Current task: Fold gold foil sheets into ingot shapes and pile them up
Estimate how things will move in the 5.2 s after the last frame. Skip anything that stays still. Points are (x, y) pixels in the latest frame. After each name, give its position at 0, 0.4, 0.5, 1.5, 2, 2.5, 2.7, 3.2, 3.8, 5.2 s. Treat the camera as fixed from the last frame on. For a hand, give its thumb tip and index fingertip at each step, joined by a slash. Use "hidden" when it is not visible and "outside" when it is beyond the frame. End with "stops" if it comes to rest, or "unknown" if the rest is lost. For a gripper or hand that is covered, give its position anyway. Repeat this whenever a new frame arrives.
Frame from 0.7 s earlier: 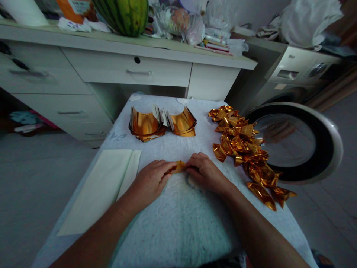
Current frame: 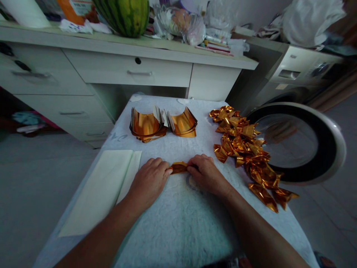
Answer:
right hand: (189, 168)/(187, 170) (189, 166)/(188, 167) (189, 165)/(188, 167) (188, 164)/(186, 166) (179, 170)/(179, 171) (179, 168)/(179, 170) (176, 170)/(179, 169) (175, 169)/(179, 169) (170, 172)/(178, 168) (179, 168)/(183, 166)

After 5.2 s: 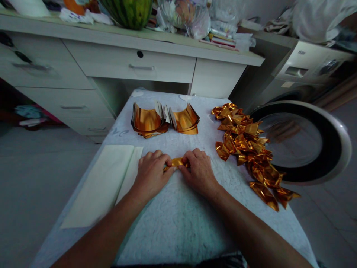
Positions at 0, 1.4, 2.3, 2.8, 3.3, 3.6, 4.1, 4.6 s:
left hand: (174, 167)/(170, 167) (164, 165)/(169, 168) (172, 171)/(171, 167) (172, 165)/(173, 165) (173, 164)/(175, 163) (173, 162)/(176, 163) (173, 162)/(177, 160) (172, 162)/(177, 159)
right hand: (180, 165)/(184, 163) (194, 164)/(186, 149) (187, 167)/(184, 160) (188, 165)/(186, 162) (190, 165)/(185, 162) (190, 163)/(185, 163) stops

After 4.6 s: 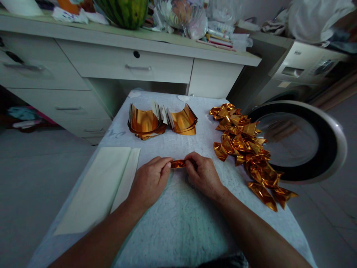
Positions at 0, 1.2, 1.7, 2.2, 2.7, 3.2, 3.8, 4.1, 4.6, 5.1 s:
left hand: (170, 163)/(175, 160) (170, 164)/(176, 163) (170, 163)/(175, 160) (171, 164)/(177, 159) (172, 163)/(177, 161) (172, 162)/(177, 159) (171, 162)/(177, 159) (170, 162)/(175, 159) (175, 163)/(179, 161) (167, 182)/(167, 161)

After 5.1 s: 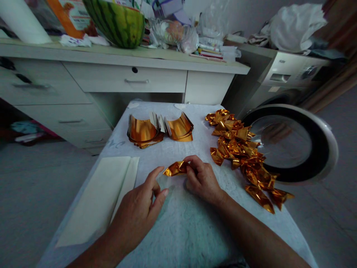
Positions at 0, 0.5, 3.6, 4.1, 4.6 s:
gold foil piece folded into an ingot: (176, 168) (220, 140) hidden hidden hidden
left hand: (165, 189)/(165, 169) (143, 221)/(146, 197) unknown
right hand: (189, 169)/(183, 165) (231, 139)/(230, 138) (171, 138)/(170, 136) (173, 138)/(171, 139) (172, 139)/(170, 140)

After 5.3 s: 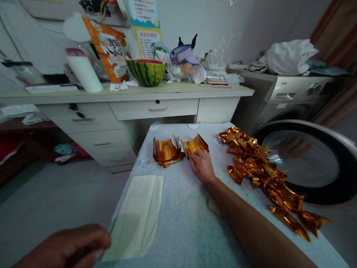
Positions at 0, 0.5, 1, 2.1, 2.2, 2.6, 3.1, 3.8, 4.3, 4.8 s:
gold foil sheet with white backing: (195, 146) (195, 146) (195, 146) (197, 145) (200, 148) (208, 169) (196, 185) (193, 195) (191, 194) (186, 191)
right hand: (191, 159)/(189, 160) (191, 159)/(189, 161) (190, 161)/(189, 162) (196, 157)/(195, 157) (196, 160)/(194, 160) (193, 180)/(188, 177) (181, 203)/(180, 202) (195, 182)/(188, 169) (196, 179)/(192, 170) (198, 177)/(198, 166)

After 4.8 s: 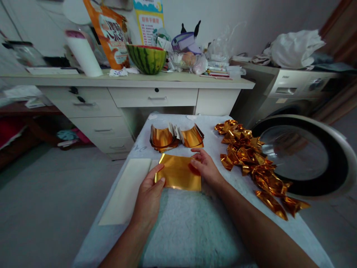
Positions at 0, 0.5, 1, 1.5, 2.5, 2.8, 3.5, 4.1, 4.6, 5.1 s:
gold foil sheet with white backing: (178, 173) (174, 163) (188, 152) (183, 174) (180, 177) (180, 175) (183, 176) stops
right hand: (190, 161)/(192, 152) (186, 168)/(186, 163) (202, 157)/(203, 154) (199, 179)/(189, 172) (193, 177)/(192, 165) (195, 175)/(195, 175) (195, 175)/(192, 177) (193, 172)/(193, 167) (192, 171)/(192, 165) (192, 172)/(190, 161)

